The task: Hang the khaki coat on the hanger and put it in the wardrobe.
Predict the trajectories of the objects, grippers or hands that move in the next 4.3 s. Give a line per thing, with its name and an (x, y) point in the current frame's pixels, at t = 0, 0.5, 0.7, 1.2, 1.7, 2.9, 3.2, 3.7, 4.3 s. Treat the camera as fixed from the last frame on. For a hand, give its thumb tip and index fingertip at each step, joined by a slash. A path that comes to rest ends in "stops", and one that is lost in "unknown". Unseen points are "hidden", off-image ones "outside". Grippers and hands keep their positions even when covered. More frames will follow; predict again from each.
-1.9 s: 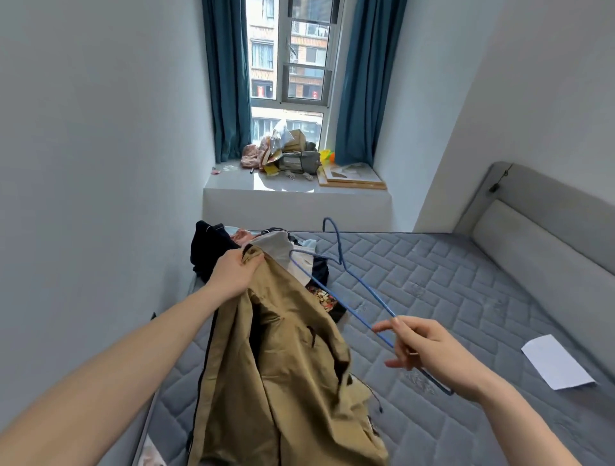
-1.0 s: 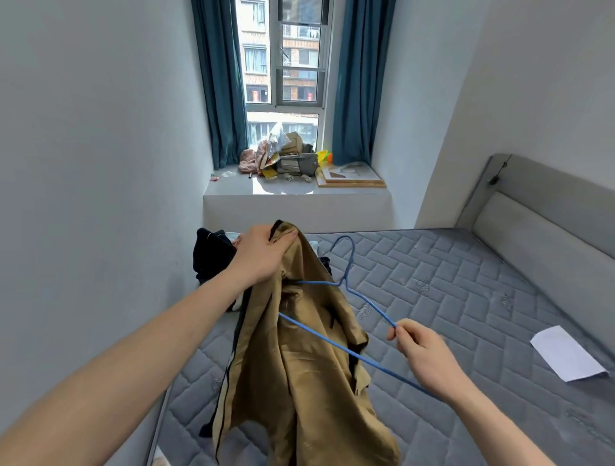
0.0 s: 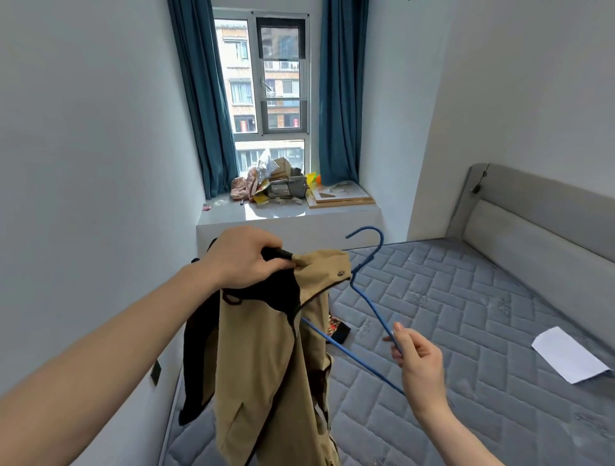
khaki and black coat: (269, 351) (275, 330) (276, 321) (301, 321) (321, 286) (455, 324) (609, 375) outside hidden
blue hanger: (346, 307) (387, 253) (394, 243) (331, 246) (308, 193) (538, 224) outside outside hidden
left hand: (295, 256)/(270, 262) (305, 206)/(287, 211) (305, 195)/(283, 203) (263, 226)/(250, 234) (256, 202)/(252, 219) (440, 221)/(432, 227) outside outside unknown
right hand: (397, 324)/(384, 341) (323, 355)/(345, 337) (330, 332)/(328, 331) (425, 233)/(429, 256) (354, 214)/(359, 236) (574, 285)/(575, 304) outside outside unknown

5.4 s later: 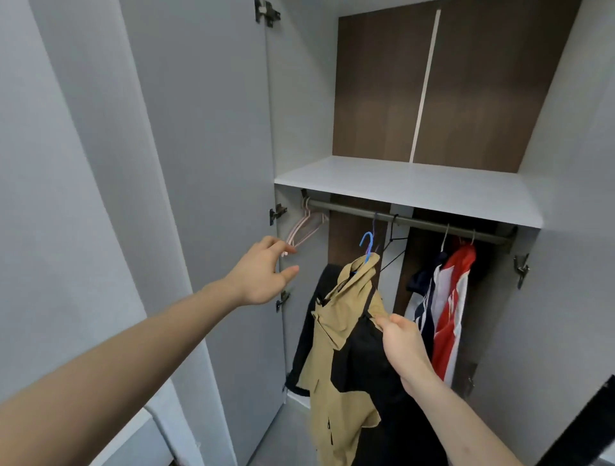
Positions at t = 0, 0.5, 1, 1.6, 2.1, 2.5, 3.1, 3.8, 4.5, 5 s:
khaki and black coat: (356, 370) (398, 352) (404, 330) (409, 321) (414, 315) (403, 313) (403, 313) (403, 313) (403, 313) hidden
blue hanger: (367, 252) (421, 243) (431, 228) (432, 227) (430, 229) (428, 230) (428, 230) (428, 230) hidden hidden
dark thin hanger: (392, 248) (392, 248) (392, 248) (392, 248) (392, 248) (386, 255) (383, 249) (349, 318) outside hidden
left hand: (296, 266)/(292, 250) (336, 244)/(331, 230) (342, 211)/(341, 192) (347, 205)/(352, 181) (343, 201)/(352, 181) (341, 200)/(351, 180) (337, 212)/(348, 184) (259, 343)/(265, 306) outside unknown
right hand: (379, 312)/(377, 320) (414, 292)/(409, 300) (419, 269)/(413, 273) (424, 255)/(425, 259) (397, 266)/(405, 260) (369, 261)/(375, 268) (370, 261)/(366, 264) (338, 335)/(335, 336) outside outside

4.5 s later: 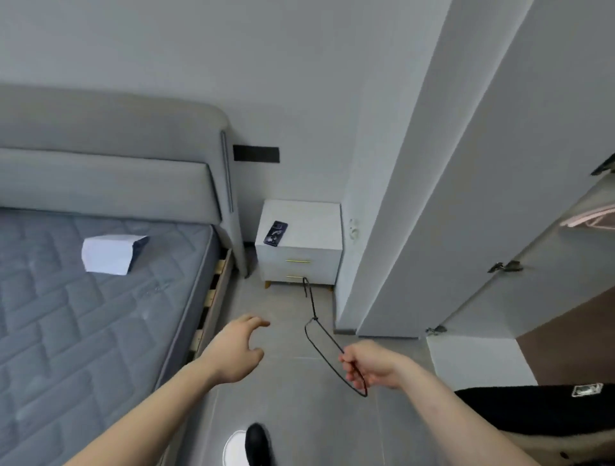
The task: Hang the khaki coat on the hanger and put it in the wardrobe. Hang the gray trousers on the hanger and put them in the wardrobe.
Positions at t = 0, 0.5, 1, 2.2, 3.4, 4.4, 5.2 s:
dark thin hanger: (329, 346) (93, 413) outside hidden outside hidden hidden
left hand: (256, 350)/(267, 322) outside outside unknown
right hand: (347, 359)/(341, 360) (169, 388)/(160, 405) outside outside outside unknown

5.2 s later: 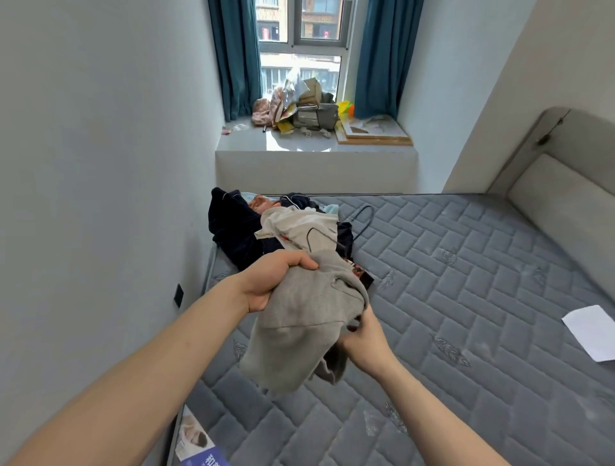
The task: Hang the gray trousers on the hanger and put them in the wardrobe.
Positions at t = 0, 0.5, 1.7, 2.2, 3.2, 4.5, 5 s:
dark thin hanger: (348, 245) (362, 271) (381, 323) (384, 316) (438, 389) (418, 297) (446, 333)
gray trousers: (303, 322) (308, 352) (306, 385) (327, 383) (280, 387) (311, 324) (318, 342)
left hand: (314, 270)/(328, 275) (259, 299)/(256, 302) (279, 349)/(291, 335) (259, 344)/(270, 330) (292, 344)/(287, 342) (294, 280)/(302, 280) (314, 307)/(312, 313)
right hand: (326, 330)/(341, 305) (362, 332)/(374, 329) (362, 380)/(385, 372) (377, 363)/(389, 358) (446, 429)/(436, 435) (442, 328)/(433, 326) (468, 372)/(458, 368)

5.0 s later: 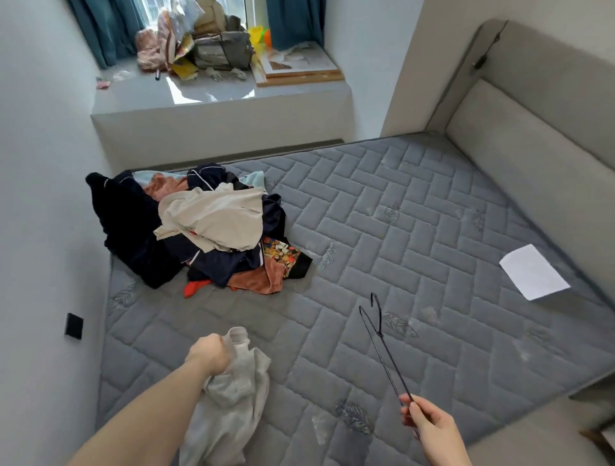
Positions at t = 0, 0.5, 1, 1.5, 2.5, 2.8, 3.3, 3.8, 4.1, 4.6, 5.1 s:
dark thin hanger: (384, 356) (317, 360) (299, 354) (231, 406) (221, 315) (211, 342) (113, 263) (124, 242) (233, 209) (322, 218) outside
gray trousers: (229, 399) (228, 388) (213, 407) outside outside (83, 413) (147, 366) (175, 405) outside (315, 364) outside
left hand: (222, 347)/(220, 353) (256, 368)/(228, 373) (201, 370)/(204, 373) (113, 357)/(123, 359) (38, 280)/(60, 288) outside outside/(23, 283) (29, 289)/(70, 286) (154, 287)/(158, 302) (216, 262)/(255, 262) outside
right hand: (411, 409)/(399, 403) (345, 395)/(333, 390) (337, 380)/(338, 390) (308, 389)/(325, 418) (310, 361)/(307, 350) (251, 372)/(246, 375) (405, 245)/(393, 262) (464, 237)/(469, 260) unknown

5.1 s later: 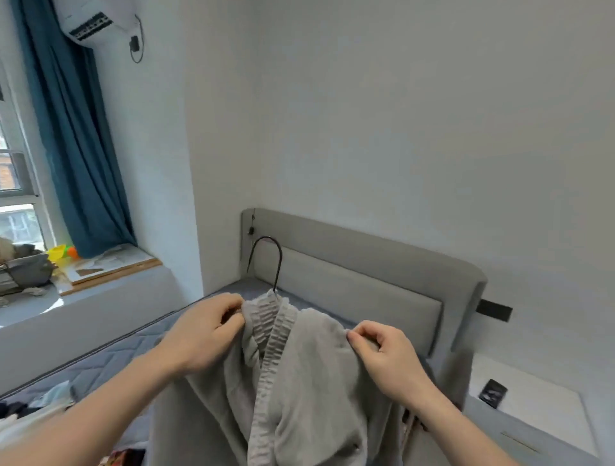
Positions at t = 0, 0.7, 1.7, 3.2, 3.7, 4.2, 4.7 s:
dark thin hanger: (275, 283) (592, 320) outside hidden hidden hidden hidden
gray trousers: (288, 384) outside outside outside hidden hidden hidden
left hand: (244, 312)/(249, 318) (606, 361)/(579, 353) outside outside outside outside outside
right hand: (350, 333)/(356, 351) outside outside unknown

